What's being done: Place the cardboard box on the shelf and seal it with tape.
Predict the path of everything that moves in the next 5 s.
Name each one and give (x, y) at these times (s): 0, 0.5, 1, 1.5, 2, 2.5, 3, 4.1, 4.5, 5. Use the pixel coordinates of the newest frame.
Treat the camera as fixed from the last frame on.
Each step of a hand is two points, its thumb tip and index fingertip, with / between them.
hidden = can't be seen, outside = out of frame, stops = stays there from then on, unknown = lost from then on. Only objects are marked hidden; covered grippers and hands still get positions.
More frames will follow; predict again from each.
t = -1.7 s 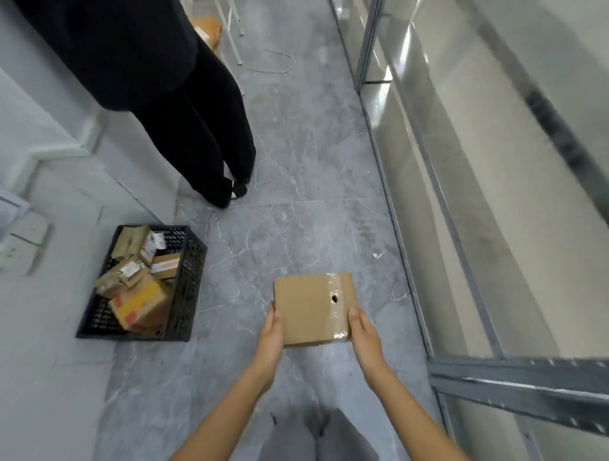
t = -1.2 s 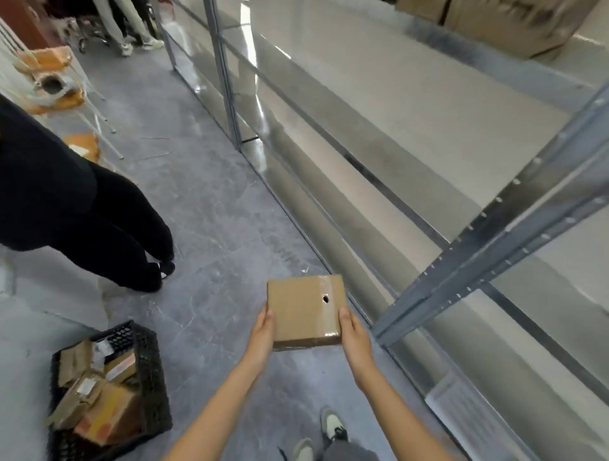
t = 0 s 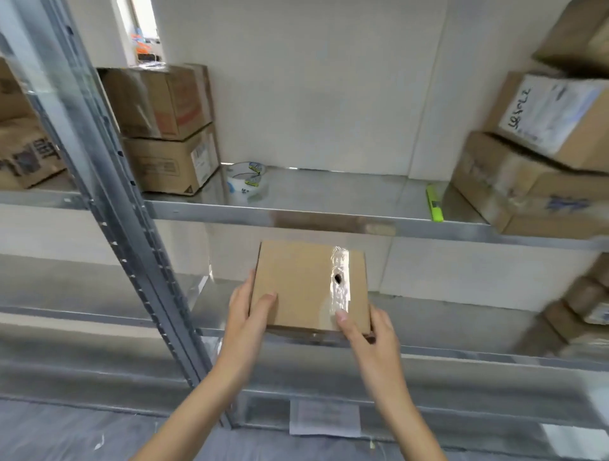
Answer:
small brown cardboard box: (311, 290) (339, 178) (354, 167) (350, 163) (347, 162) (351, 168) stops
roll of clear tape: (247, 181) (247, 181) (247, 181) (249, 178) (287, 94) (364, 101) (366, 90) (365, 82) (381, 91) (377, 90)
left hand: (273, 286)/(262, 263) (296, 174)/(305, 164) (328, 145)/(323, 146) (263, 190)/(252, 184) (302, 95)/(297, 110) (362, 106)/(372, 105) (371, 104)/(376, 87) (377, 94)/(370, 108) (377, 100)/(372, 114) (377, 96)/(374, 109)
right hand: (334, 311)/(345, 294) (373, 186)/(372, 189) (388, 147)/(388, 163) (388, 152)/(390, 160) (383, 146)/(387, 165) (362, 93)/(365, 78) (377, 86)/(369, 78) (392, 87)/(379, 78) (401, 78)/(394, 87) (388, 80)/(386, 77)

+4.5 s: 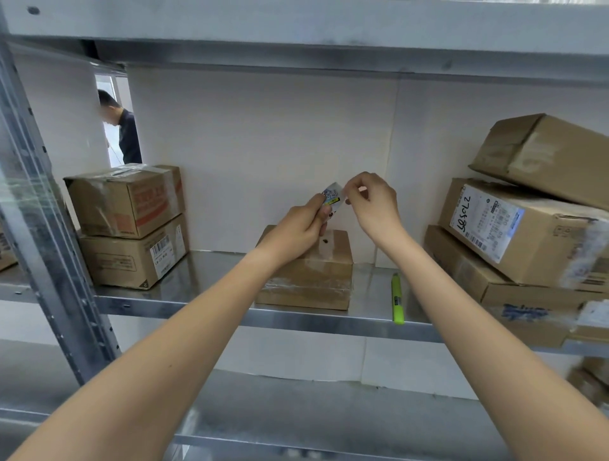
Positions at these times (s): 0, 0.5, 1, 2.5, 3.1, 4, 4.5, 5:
small brown cardboard box: (306, 272) (306, 272) (306, 272) (306, 272) (306, 272) (294, 260) (275, 270) (265, 266)
roll of clear tape: (329, 200) (325, 199) (328, 208) (315, 304) (317, 296) (286, 297) (219, 284) (216, 285)
left hand: (328, 205)/(324, 217) (327, 202)/(326, 213) (333, 207)/(321, 236) (327, 271)/(340, 305) (327, 260)/(342, 294) (291, 283)/(286, 237) (234, 250)/(261, 238) (234, 256)/(263, 241)
right hand: (349, 186)/(344, 193) (337, 189)/(334, 187) (359, 165)/(355, 166) (330, 203)/(329, 204) (331, 224)/(332, 223) (332, 235)/(332, 235) (324, 256)/(315, 255) (241, 264)/(248, 261)

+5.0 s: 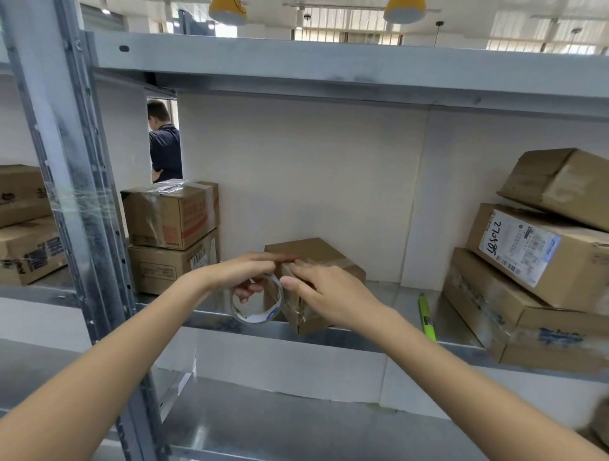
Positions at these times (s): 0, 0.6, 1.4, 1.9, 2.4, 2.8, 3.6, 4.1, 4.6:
small brown cardboard box: (314, 280) (310, 290) (320, 293) (365, 303) (324, 301) (313, 315) (323, 306) (361, 292) (380, 288)
roll of clear tape: (257, 298) (259, 301) (263, 294) (341, 224) (307, 229) (281, 239) (266, 278) (331, 232) (352, 250)
left hand: (272, 270)/(300, 257) (275, 271)/(301, 257) (270, 306)/(257, 288) (350, 215)/(336, 227) (301, 213)/(300, 221) (285, 209)/(290, 212) (263, 249)/(260, 278) (323, 251)/(315, 239) (334, 248)/(339, 238)
right hand: (284, 278)/(286, 275) (309, 269)/(335, 264) (297, 294)/(337, 268) (334, 253)/(343, 246) (298, 283)/(327, 259) (287, 292)/(332, 239) (294, 278)/(311, 238) (349, 253)/(339, 266) (349, 274)/(352, 265)

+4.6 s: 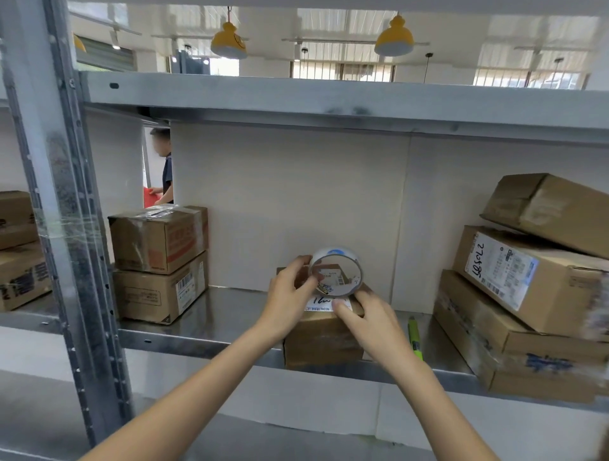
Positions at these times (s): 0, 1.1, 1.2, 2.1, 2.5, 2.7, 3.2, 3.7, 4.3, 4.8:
small brown cardboard box: (323, 318) (316, 316) (316, 315) (317, 316) (317, 315) (318, 315) (301, 315) (305, 312) (314, 311) (317, 310)
roll of clear tape: (336, 273) (291, 270) (290, 269) (272, 270) (260, 289) (259, 290) (337, 249) (339, 248) (316, 243) (294, 245)
left hand: (318, 271)/(323, 261) (265, 263)/(281, 249) (268, 264)/(274, 249) (248, 276)/(264, 266) (266, 302)/(268, 311) (272, 294)/(277, 305) (315, 246)/(317, 257) (326, 247)/(325, 253) (298, 239)/(309, 241) (279, 230)/(280, 238)
right hand: (333, 298)/(337, 288) (314, 303)/(326, 279) (308, 307)/(328, 279) (284, 312)/(309, 275) (275, 320)/(300, 282) (273, 324)/(293, 283) (318, 275)/(314, 284) (319, 275)/(318, 276) (316, 274)/(312, 272) (326, 271)/(328, 259)

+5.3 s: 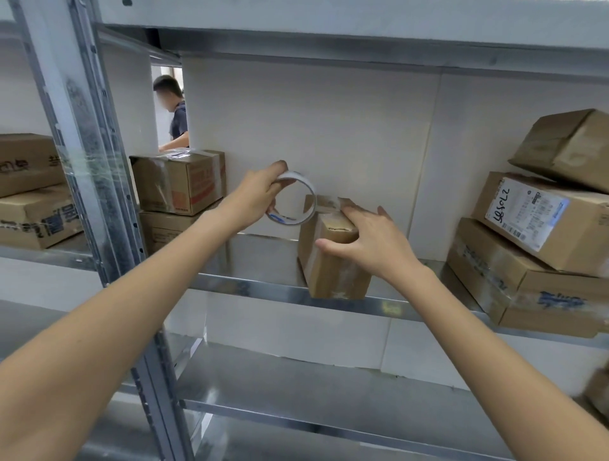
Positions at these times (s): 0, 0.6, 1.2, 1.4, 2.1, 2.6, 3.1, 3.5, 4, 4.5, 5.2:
small brown cardboard box: (334, 250) (345, 244) (358, 265) (360, 267) (360, 267) (360, 267) (360, 267) (360, 267) (361, 266) (364, 259) (364, 259)
roll of clear tape: (290, 199) (309, 220) (370, 217) (371, 217) (371, 219) (370, 220) (363, 216) (364, 217) (352, 205) (361, 209) (361, 208)
lime green utility knife: (431, 284) (431, 284) (431, 284) (431, 274) (434, 236) (419, 240) (436, 231) (418, 274) (424, 277) (432, 280) (432, 280)
left hand: (280, 181)/(280, 186) (323, 196)/(315, 188) (397, 204)/(384, 221) (398, 208)/(386, 226) (391, 205)/(395, 225) (390, 204)/(394, 226) (376, 198)/(389, 216) (372, 192)/(386, 207) (353, 180)/(368, 189) (370, 194)/(377, 191) (373, 214)/(370, 189)
right hand: (316, 236)/(337, 207) (346, 228)/(361, 200) (385, 251)/(375, 261) (431, 248)/(418, 270) (445, 239)/(434, 236) (429, 240)/(419, 237) (448, 234)/(436, 227) (431, 286)/(422, 270) (364, 243)/(378, 230) (391, 187)/(381, 195) (374, 182)/(368, 184)

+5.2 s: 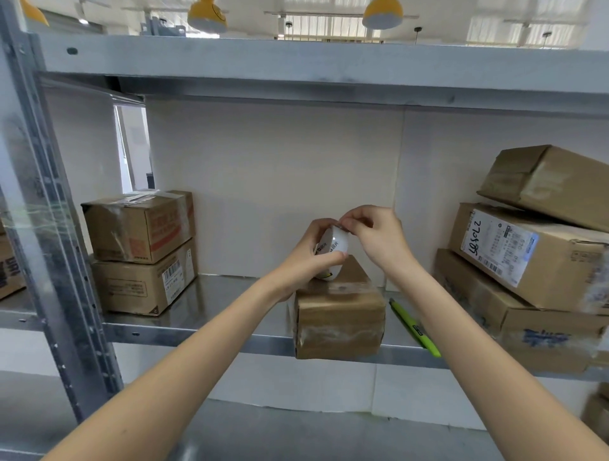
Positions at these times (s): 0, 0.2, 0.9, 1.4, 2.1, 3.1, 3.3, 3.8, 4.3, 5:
small brown cardboard box: (338, 312) (338, 312) (338, 312) (338, 312) (338, 312) (321, 307) (320, 308) (320, 310) (309, 282) (318, 300)
roll of clear tape: (331, 253) (332, 252) (327, 223) (322, 212) (230, 265) (210, 288) stops
left hand: (346, 255)/(342, 228) (348, 256)/(339, 226) (347, 244)/(330, 200) (343, 229)/(322, 187) (247, 281)/(229, 236) (305, 269)/(304, 253) (305, 268)/(303, 254) (305, 269)/(303, 252) (277, 228)/(269, 229) (299, 248)/(303, 238)
right hand: (346, 220)/(339, 223) (348, 219)/(339, 224) (350, 218)/(349, 221) (339, 204)/(342, 207) (281, 276)/(329, 282) (308, 253)/(320, 249) (305, 261)/(324, 251) (311, 320)/(328, 283) (340, 277)/(352, 251) (318, 233)/(326, 231)

